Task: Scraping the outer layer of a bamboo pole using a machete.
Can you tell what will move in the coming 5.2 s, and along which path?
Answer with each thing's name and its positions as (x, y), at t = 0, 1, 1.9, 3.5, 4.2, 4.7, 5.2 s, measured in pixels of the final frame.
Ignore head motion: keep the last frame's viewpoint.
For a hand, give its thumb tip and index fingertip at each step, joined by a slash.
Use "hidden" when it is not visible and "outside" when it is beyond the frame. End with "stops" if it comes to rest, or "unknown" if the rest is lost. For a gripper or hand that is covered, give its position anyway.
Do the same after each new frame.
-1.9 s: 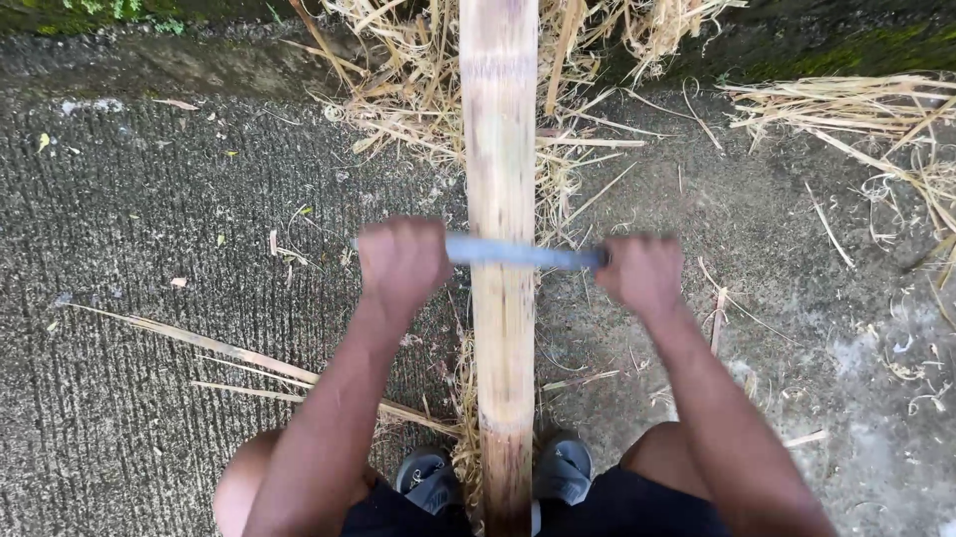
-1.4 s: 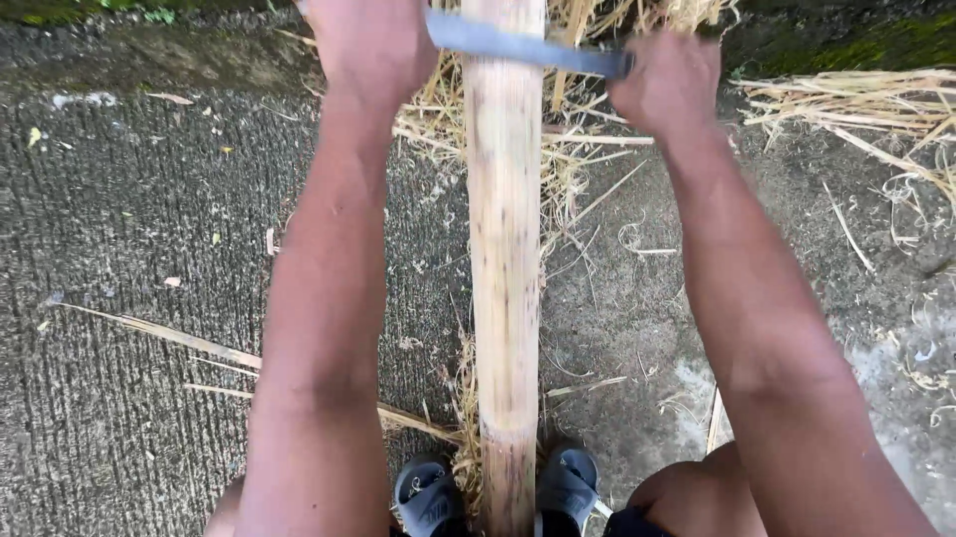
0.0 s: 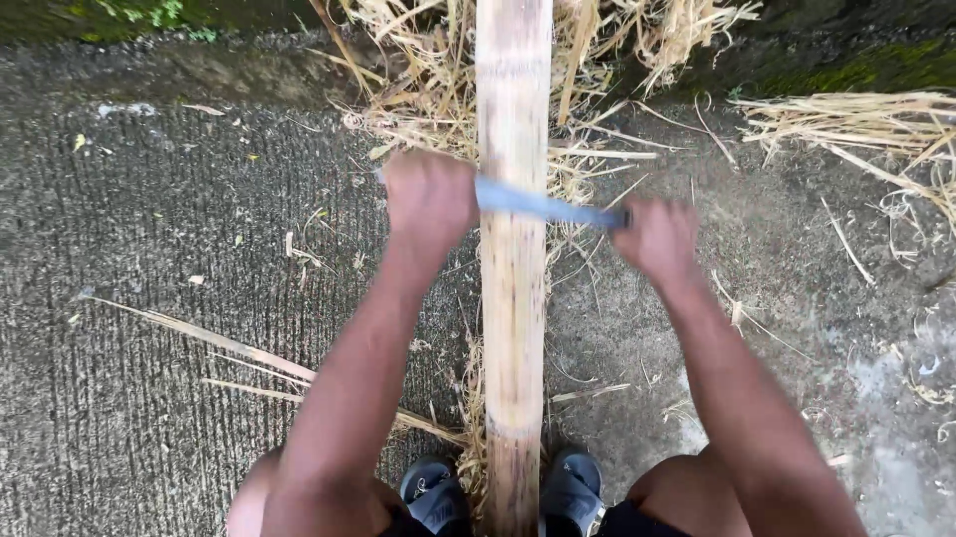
steel machete with dark handle: (538, 206) (521, 79) (546, 289) (518, 87) (521, 118) (529, 107) (524, 385)
left hand: (458, 183)/(455, 188) (423, 76)/(418, 68) (468, 260)/(458, 273) (425, 66)/(413, 75) (428, 98)/(420, 107) (443, 88)/(437, 74) (456, 369)/(438, 373)
right hand: (630, 217)/(627, 224) (627, 94)/(626, 101) (626, 283)/(625, 297) (629, 112)/(624, 119) (620, 139)/(621, 143) (643, 128)/(645, 133) (611, 371)/(612, 377)

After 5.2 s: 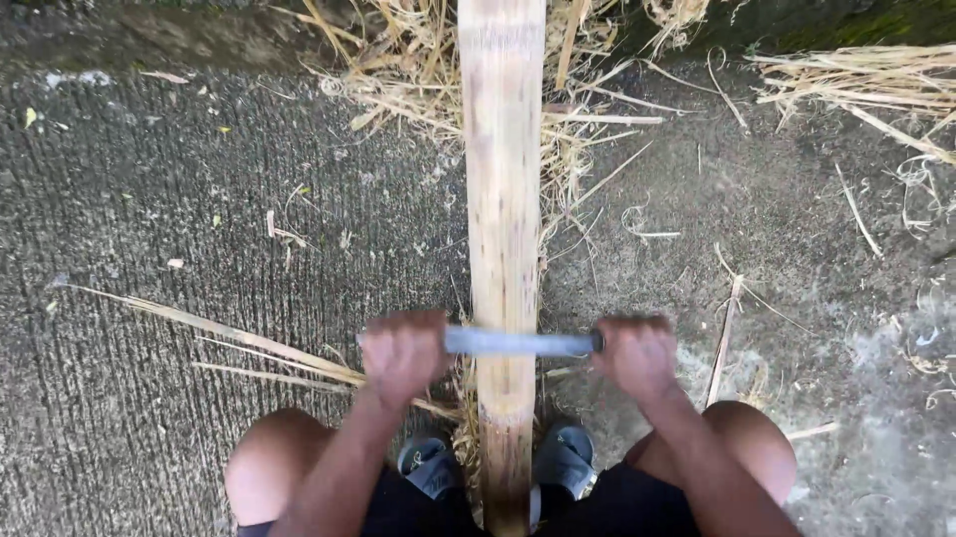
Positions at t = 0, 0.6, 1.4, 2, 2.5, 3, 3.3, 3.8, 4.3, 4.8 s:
steel machete with dark handle: (517, 343) (509, 38) (518, 220) (514, 55) (527, 135) (521, 14) (503, 287) (527, 213) (532, 298) (524, 197)
right hand: (604, 331)/(604, 337) (616, 61)/(615, 64) (612, 221)/(616, 239) (621, 76)/(623, 81) (627, 116)/(642, 134) (639, 41)/(635, 31) (583, 284)/(589, 282) (614, 224)/(610, 233) (615, 293)/(622, 305) (623, 197)/(623, 209)

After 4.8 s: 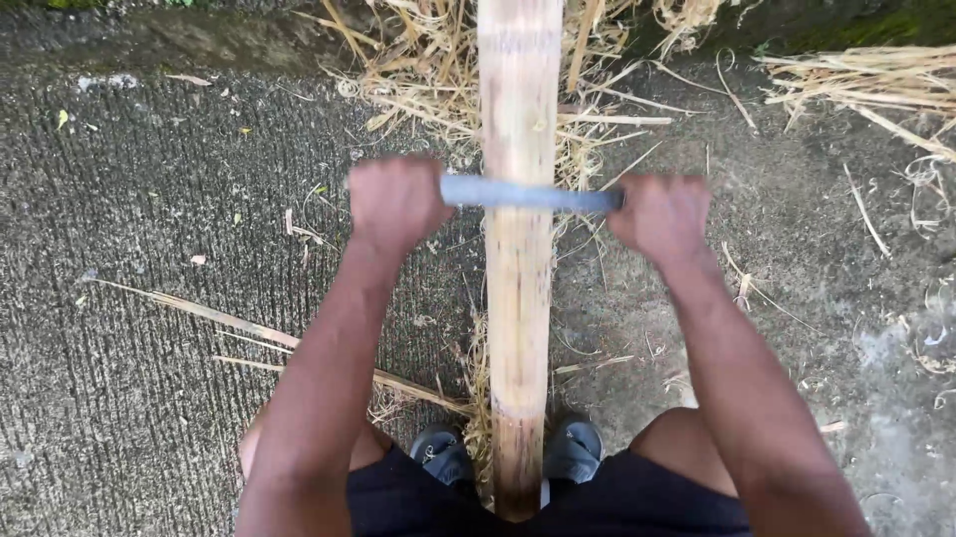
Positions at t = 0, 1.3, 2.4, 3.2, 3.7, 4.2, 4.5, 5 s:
steel machete with dark handle: (527, 195) (630, 17) (536, 81) (547, 73) outside outside (565, 8) (566, 384)
left hand: (436, 184)/(426, 187) (442, 42)/(436, 33) (427, 81)/(424, 81) (431, 70)/(427, 72) outside outside outside/(432, 2) (476, 363)/(475, 360)
right hand: (631, 194)/(631, 207) (667, 38)/(660, 20) (642, 82)/(643, 88) (656, 84)/(663, 96) outside outside (675, 26)/(669, 39) (648, 368)/(656, 373)

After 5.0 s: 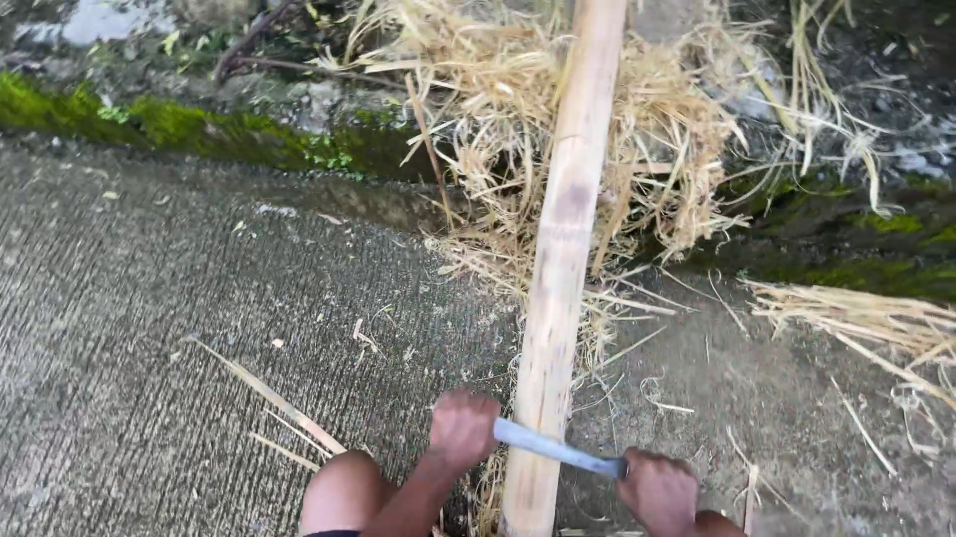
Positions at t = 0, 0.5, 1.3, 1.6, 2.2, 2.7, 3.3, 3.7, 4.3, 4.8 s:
steel machete with dark handle: (559, 450) (573, 271) (534, 406) (555, 251) (577, 196) (542, 427) (576, 242) (583, 159) (544, 363) (531, 321)
left hand: (488, 411)/(487, 408) (506, 248)/(499, 252) (473, 379)/(469, 371) (490, 229)/(487, 230) (512, 179)/(508, 177) (484, 400)/(475, 392) (510, 219)/(505, 219) (524, 144)/(517, 139) (482, 343)/(475, 343) (470, 298)/(463, 295)
right hand: (631, 456)/(638, 463) (637, 296)/(644, 292) (609, 419)/(607, 427) (621, 271)/(622, 280) (639, 214)/(644, 219) (602, 417)/(613, 422) (640, 259)/(641, 270) (654, 187)/(653, 179) (613, 374)/(617, 379) (610, 337)/(603, 343)

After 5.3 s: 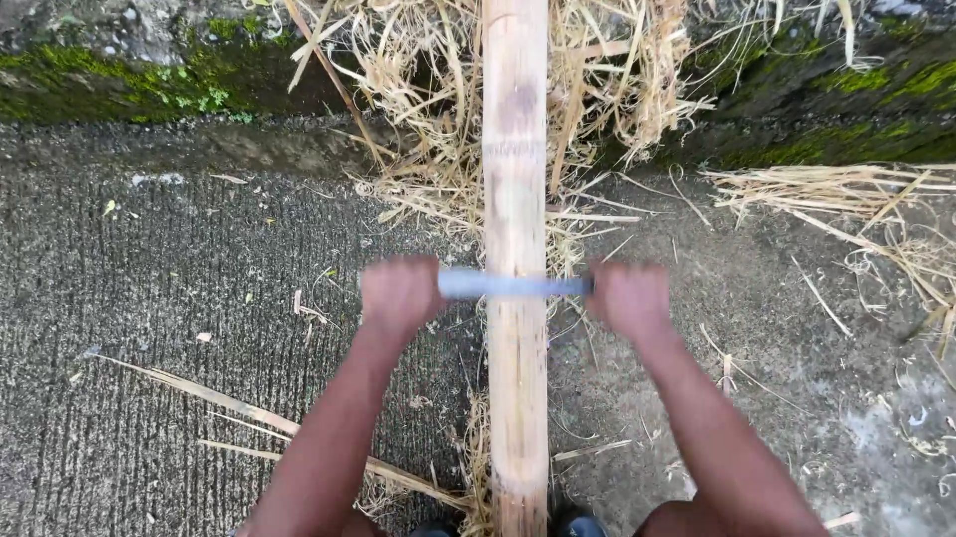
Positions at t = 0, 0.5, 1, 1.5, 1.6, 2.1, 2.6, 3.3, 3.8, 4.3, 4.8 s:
steel machete with dark handle: (514, 286) (523, 348) (536, 132) (521, 210) (509, 294) (509, 315) (511, 172) (521, 319) (521, 134) (513, 399) (527, 232)
left hand: (432, 280)/(423, 276) (441, 333)/(433, 332) (445, 121)/(433, 131) (437, 212)/(430, 209) (432, 284)/(425, 284) (431, 306)/(420, 305) (422, 186)/(418, 187) (439, 311)/(430, 315) (432, 141)/(426, 138) (428, 378)/(427, 376) (444, 225)/(437, 225)
right hand: (593, 281)/(596, 285) (602, 333)/(611, 345) (627, 150)/(627, 157) (607, 212)/(617, 224) (590, 285)/(600, 294) (591, 293)/(602, 313) (599, 184)/(599, 186) (601, 286)/(608, 300) (606, 136)/(611, 142) (596, 372)/(596, 384) (606, 238)/(603, 243)

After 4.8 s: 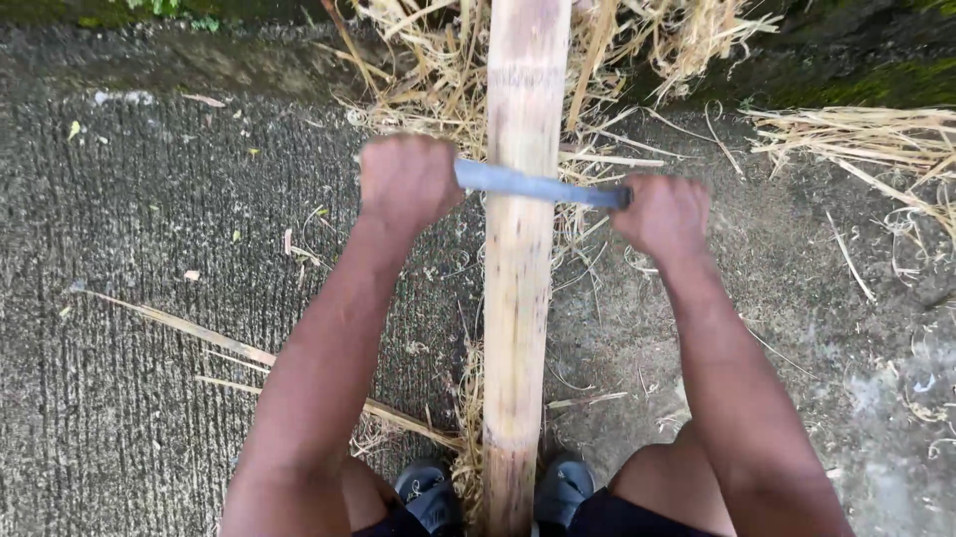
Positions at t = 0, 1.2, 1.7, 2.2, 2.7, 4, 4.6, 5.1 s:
steel machete with dark handle: (536, 186) (540, 336) (541, 367) (541, 348) (520, 340) (541, 205) (556, 6) (549, 205)
left hand: (445, 176)/(437, 175) (455, 321)/(447, 320) (467, 350)/(455, 351) (455, 336)/(445, 331) (438, 323)/(433, 324) (451, 187)/(443, 192) outside (452, 171)/(436, 185)
right hand: (623, 197)/(620, 202) (626, 316)/(633, 336) (627, 361)/(624, 366) (616, 363)/(625, 369) (609, 344)/(610, 348) (620, 223)/(619, 226) (660, 31)/(673, 55) (637, 182)/(645, 196)

